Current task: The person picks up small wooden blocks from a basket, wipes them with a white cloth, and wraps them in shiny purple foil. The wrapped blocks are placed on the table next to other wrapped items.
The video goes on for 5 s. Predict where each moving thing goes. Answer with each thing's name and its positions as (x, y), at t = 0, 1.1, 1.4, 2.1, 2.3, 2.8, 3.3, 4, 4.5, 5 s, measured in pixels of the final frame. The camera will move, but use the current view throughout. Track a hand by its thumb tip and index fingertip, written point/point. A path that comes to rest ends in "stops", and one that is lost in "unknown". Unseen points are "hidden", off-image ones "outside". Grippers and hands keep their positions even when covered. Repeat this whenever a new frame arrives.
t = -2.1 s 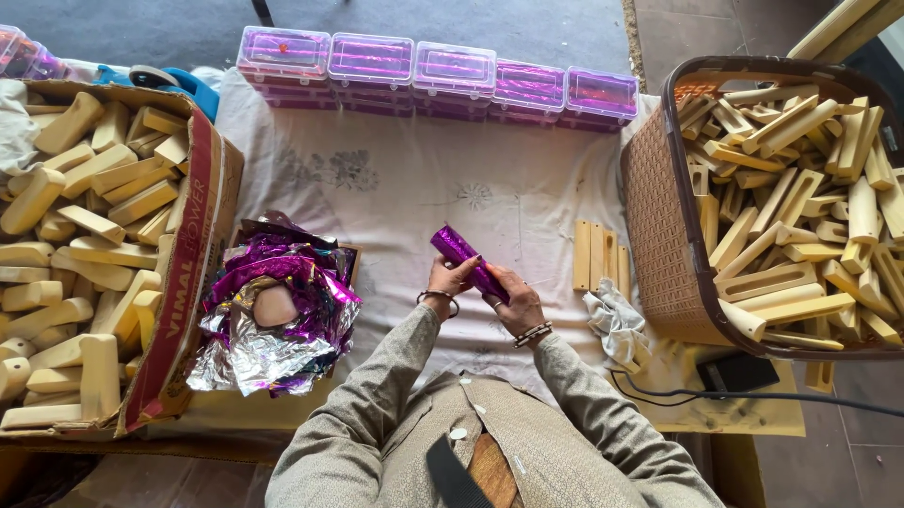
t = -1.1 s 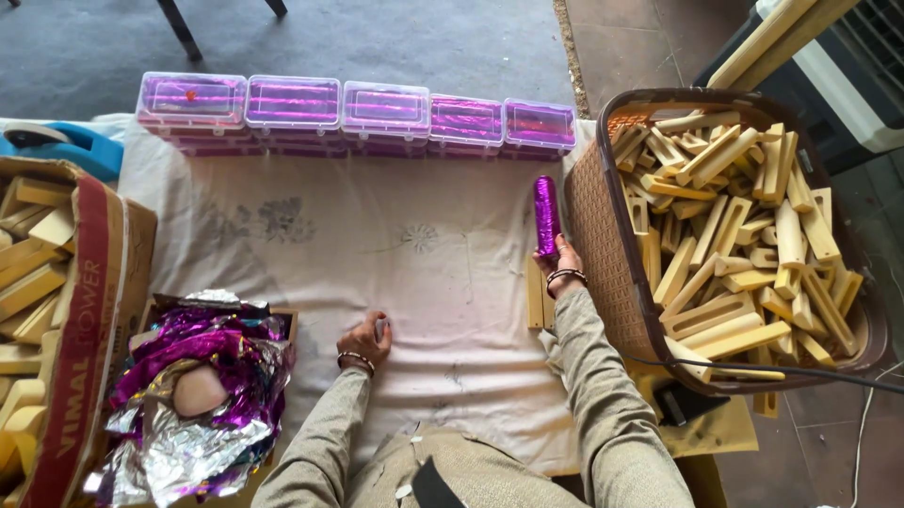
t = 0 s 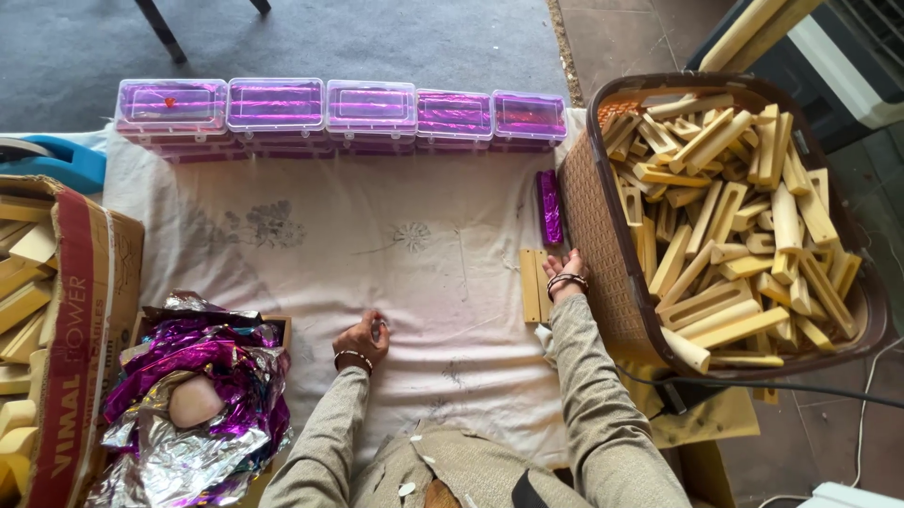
pair of wooden blocks: (534, 286) (531, 275) (529, 273) (497, 270) (474, 326) (470, 331) (473, 336) (427, 350) (426, 337) (436, 337)
left hand: (381, 327)/(377, 316) (375, 351)/(374, 335) (376, 353)/(374, 335) (376, 360)/(372, 339) (375, 359)/(371, 338) (432, 341)/(434, 311) (433, 355)/(432, 343) (415, 355)/(412, 345) (407, 350)/(408, 326) (409, 358)/(403, 327)
right hand: (578, 248)/(569, 252) (515, 297)/(540, 276) (513, 290)/(536, 266) (497, 277)/(505, 247) (456, 313)/(454, 295) (493, 335)/(496, 313) (498, 338)/(506, 321) (445, 356)/(436, 325) (454, 341)/(442, 322) (544, 349)/(563, 315)

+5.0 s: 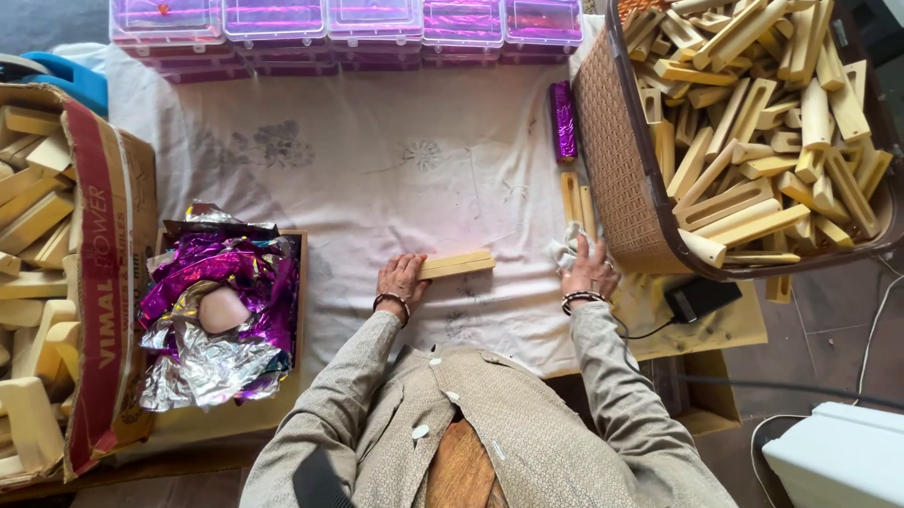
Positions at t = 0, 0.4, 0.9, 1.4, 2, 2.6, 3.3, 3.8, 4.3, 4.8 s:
white cloth: (572, 250) (501, 244) (474, 254) (435, 270) (431, 266) (434, 275) (426, 280) (464, 227) (424, 270) (427, 267)
left hand: (429, 285)/(422, 255) (470, 284)/(450, 237) (459, 276)/(448, 252) (426, 283)/(418, 263) (428, 283)/(419, 262) (437, 278)/(443, 282) (422, 275)/(431, 290) (440, 291)/(420, 274) (431, 296)/(417, 279) (433, 280)/(438, 279)
right hand: (563, 273)/(583, 237) (516, 245)/(510, 229) (476, 262)/(477, 238) (441, 283)/(436, 261) (440, 280)/(426, 262) (441, 293)/(436, 273) (429, 312)/(424, 273) (471, 248)/(468, 232) (436, 280)/(427, 265) (433, 297)/(432, 273)

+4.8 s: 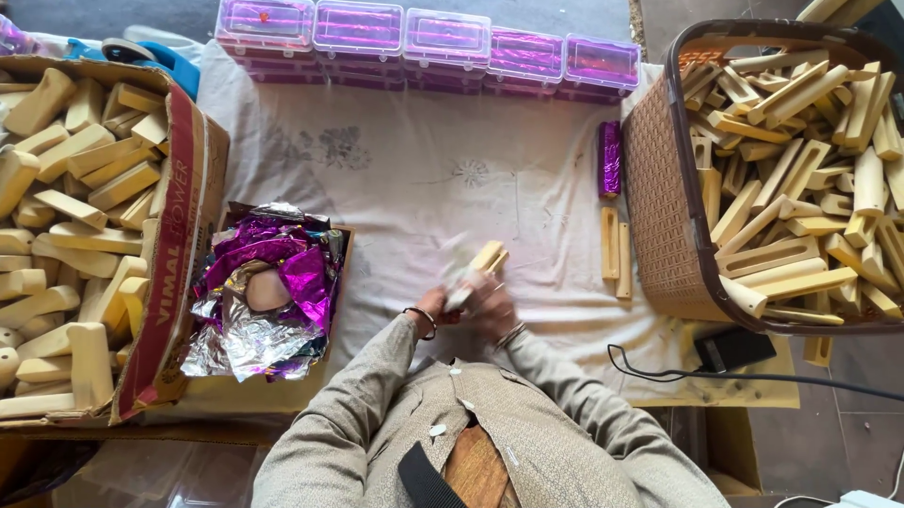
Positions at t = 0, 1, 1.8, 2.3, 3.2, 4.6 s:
white cloth: (459, 274) (580, 250) stops
purple and silver foil sheet: hidden hidden hidden (342, 274) (297, 312) (389, 232)
left hand: (461, 288)/(466, 289) (449, 292)/(453, 265) (327, 284)/(294, 264) (359, 299)/(345, 283) (285, 287)/(251, 271) (286, 290)/(245, 271)
right hand: (460, 304)/(463, 280) (487, 306)/(485, 265) (482, 282)/(489, 259) (358, 287)/(353, 265) (298, 311)/(296, 288) (425, 241)/(423, 240)

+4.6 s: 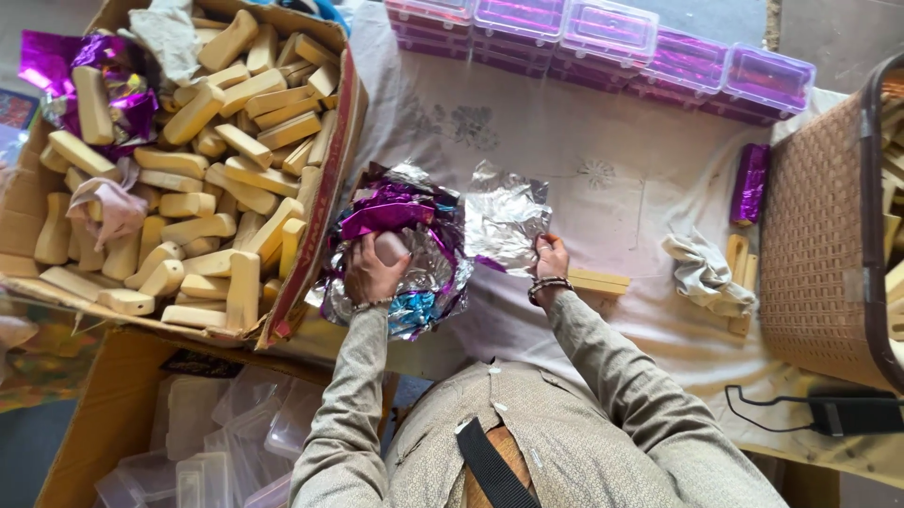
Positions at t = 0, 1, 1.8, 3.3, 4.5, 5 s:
pair of wooden blocks: (592, 282) hidden (631, 262) (581, 291) (595, 291) hidden
purple and silver foil sheet: (506, 219) (570, 257) (562, 234) (600, 258) stops
smooth pinkish stone: (390, 248) (402, 264) stops
left hand: (408, 259)/(373, 234) (567, 282)/(610, 270) (553, 267)/(559, 267) (559, 319)/(560, 311) (567, 293)/(574, 281) (564, 272)/(571, 259)
right hand: (541, 234)/(539, 233) (604, 268)/(608, 267) (633, 279)/(648, 264) (602, 302)/(596, 279) (627, 316)/(619, 288) (618, 286)/(617, 282)

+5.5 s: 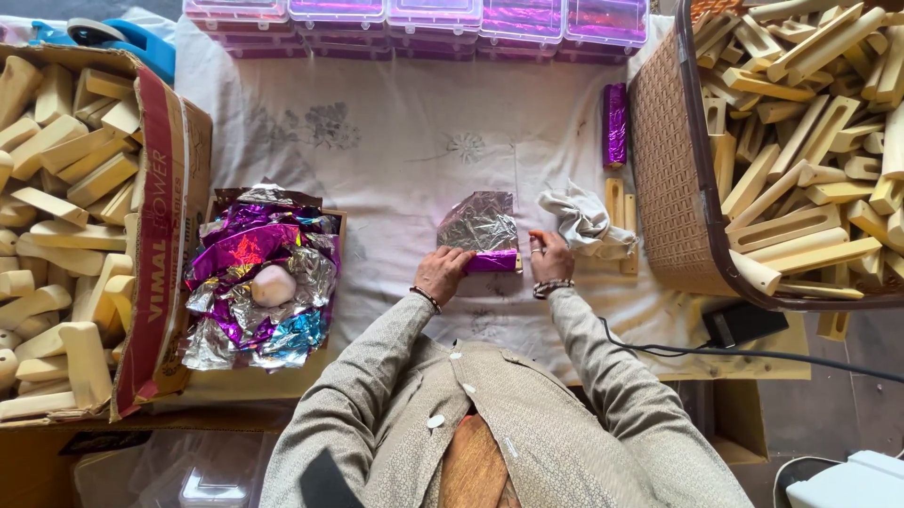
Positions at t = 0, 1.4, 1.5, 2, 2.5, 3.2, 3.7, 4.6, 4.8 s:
purple and silver foil sheet: (479, 233) (476, 234) (477, 235) (477, 238) (473, 245) (470, 244) (472, 253) stops
left hand: (466, 272)/(472, 250) (458, 262)/(462, 245) (460, 259)/(463, 247) (462, 258)/(464, 245) (457, 250)/(458, 240) stops
right hand: (530, 242)/(529, 236) (501, 264)/(493, 245) (500, 261)/(491, 246) (502, 253)/(493, 242) (493, 253)/(489, 241) stops

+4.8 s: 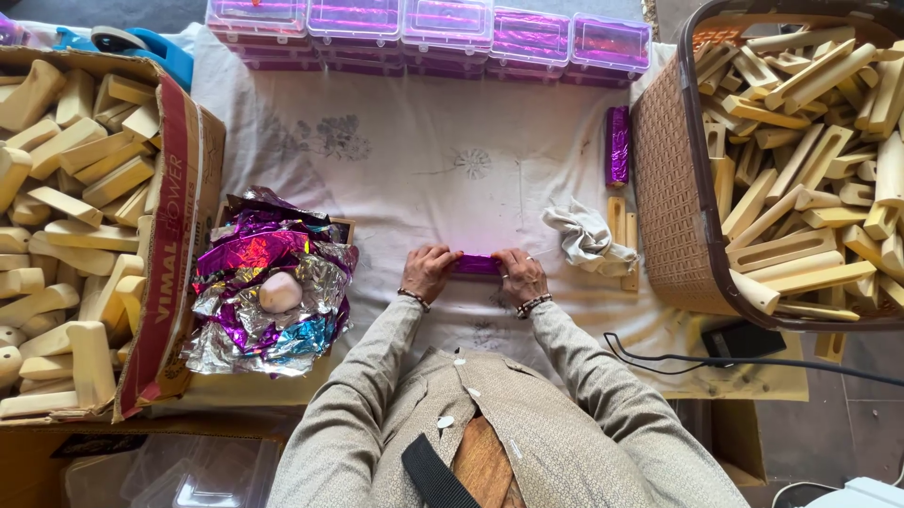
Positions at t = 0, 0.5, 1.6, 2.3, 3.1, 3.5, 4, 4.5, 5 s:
white cloth: (588, 238) (588, 238) (588, 238) (588, 238) (588, 238) (568, 262) (568, 280) stops
purple and silver foil sheet: (475, 265) (478, 262) (473, 270) (593, 150) (599, 146) stops
slotted wooden block: (616, 223) (616, 223) (616, 223) (616, 223) (616, 223) (616, 223) (616, 223) (604, 247) (621, 243)
left hand: (456, 265)/(458, 253) (444, 243)/(442, 222) (445, 242)/(437, 231) (428, 260)/(432, 256) (428, 262)/(432, 257) (428, 257)/(431, 253) (428, 256)/(432, 250) (427, 253)/(429, 248) (450, 272)/(446, 261)
right hand: (498, 264)/(495, 254) (497, 267)/(494, 261) (490, 291)/(491, 257) (591, 174)/(608, 162) (591, 171)/(609, 170) (554, 249)/(567, 240) (610, 257)/(639, 241) (598, 279)/(619, 265) (606, 270)/(608, 262)

